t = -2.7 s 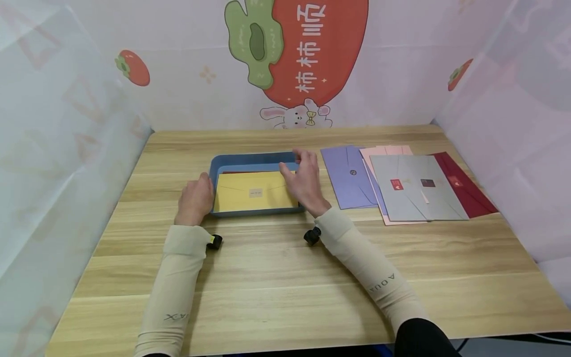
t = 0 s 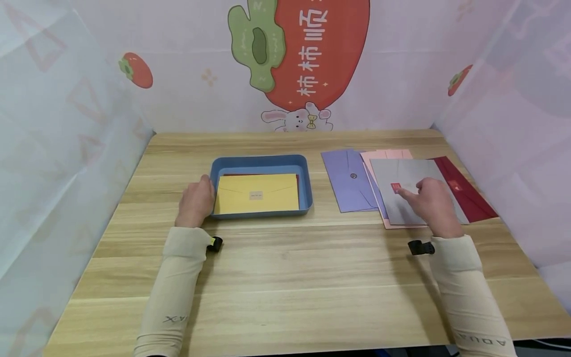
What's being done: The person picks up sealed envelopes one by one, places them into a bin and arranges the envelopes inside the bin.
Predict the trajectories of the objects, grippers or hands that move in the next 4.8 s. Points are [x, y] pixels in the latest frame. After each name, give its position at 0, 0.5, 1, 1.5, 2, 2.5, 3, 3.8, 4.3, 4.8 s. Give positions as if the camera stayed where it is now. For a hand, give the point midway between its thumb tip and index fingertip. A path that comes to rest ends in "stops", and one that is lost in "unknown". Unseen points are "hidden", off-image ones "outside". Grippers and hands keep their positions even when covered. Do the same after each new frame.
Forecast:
gray envelope with red heart sticker: [395, 189] [395, 189] [399, 190] [398, 188] [395, 181] [400, 170] [409, 167] [393, 167] [386, 166] [380, 167]
right hand: [405, 192] [415, 214] [415, 216] [415, 216] [418, 199] [425, 171] [441, 163] [425, 154] [418, 155] [411, 155]

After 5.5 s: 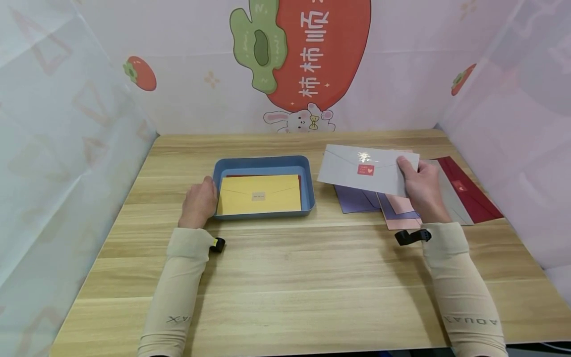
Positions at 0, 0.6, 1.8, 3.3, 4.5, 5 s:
gray envelope with red heart sticker: [367, 170] [351, 172] [301, 178] [260, 191] [261, 197] [261, 197]
right hand: [397, 158] [379, 162] [326, 163] [278, 175] [304, 164] [321, 171]

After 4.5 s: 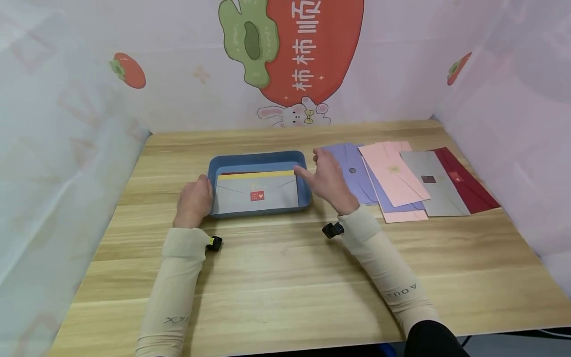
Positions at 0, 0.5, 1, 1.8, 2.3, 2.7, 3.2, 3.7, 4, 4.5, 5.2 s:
pink envelope with gold sticker: [394, 173] [394, 173] [394, 173] [394, 173] [394, 173] [394, 173] [388, 170] [389, 169] [389, 169] [389, 164] [390, 154]
right hand: [299, 159] [316, 167] [342, 169] [380, 172] [405, 179] [414, 189] [416, 197] [417, 196] [417, 198] [419, 185] [423, 159]

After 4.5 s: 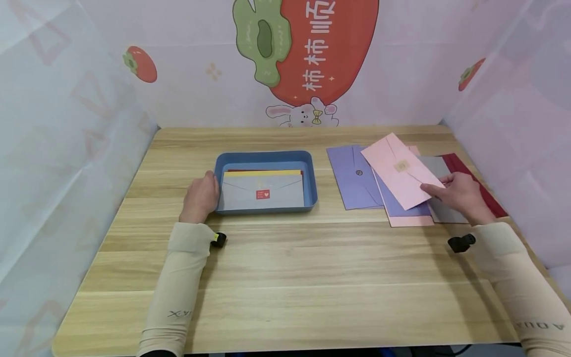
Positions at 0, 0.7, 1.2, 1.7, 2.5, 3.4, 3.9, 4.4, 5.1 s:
pink envelope with gold sticker: [402, 170] [404, 160] [406, 162] [399, 163] [380, 167] [358, 167] [343, 169] [326, 173] [302, 172]
right hand: [427, 190] [432, 165] [443, 152] [435, 153] [414, 158] [392, 162] [376, 163] [356, 163] [330, 158]

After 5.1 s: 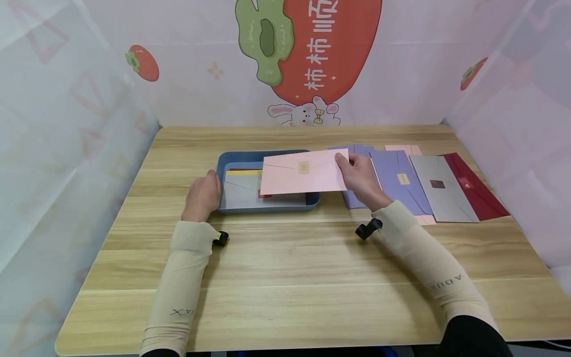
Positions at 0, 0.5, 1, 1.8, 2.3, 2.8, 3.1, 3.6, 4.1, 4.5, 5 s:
pink envelope with gold sticker: [304, 172] [292, 178] [268, 186] [262, 190] stops
right hand: [332, 157] [317, 158] [300, 168] [327, 167] [353, 172] [384, 178] [400, 183] [418, 197] [417, 205] [418, 204] [426, 184]

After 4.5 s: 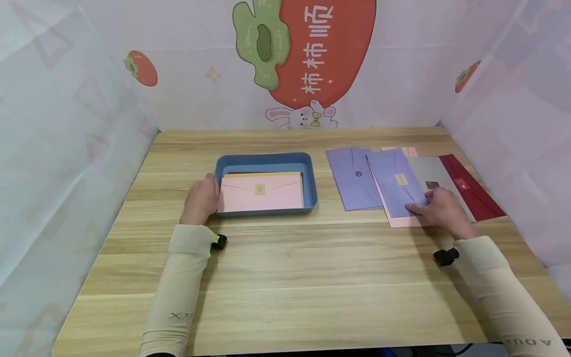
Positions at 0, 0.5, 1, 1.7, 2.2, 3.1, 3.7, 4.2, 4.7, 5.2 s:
purple envelope with gold sticker: [400, 181] [400, 174] [409, 166] [406, 162] [391, 166] [356, 174] [336, 172] [318, 170] [299, 169] [286, 173]
right hand: [415, 205] [423, 185] [442, 165] [444, 154] [426, 155] [389, 161] [365, 157] [347, 158] [330, 156] [314, 156]

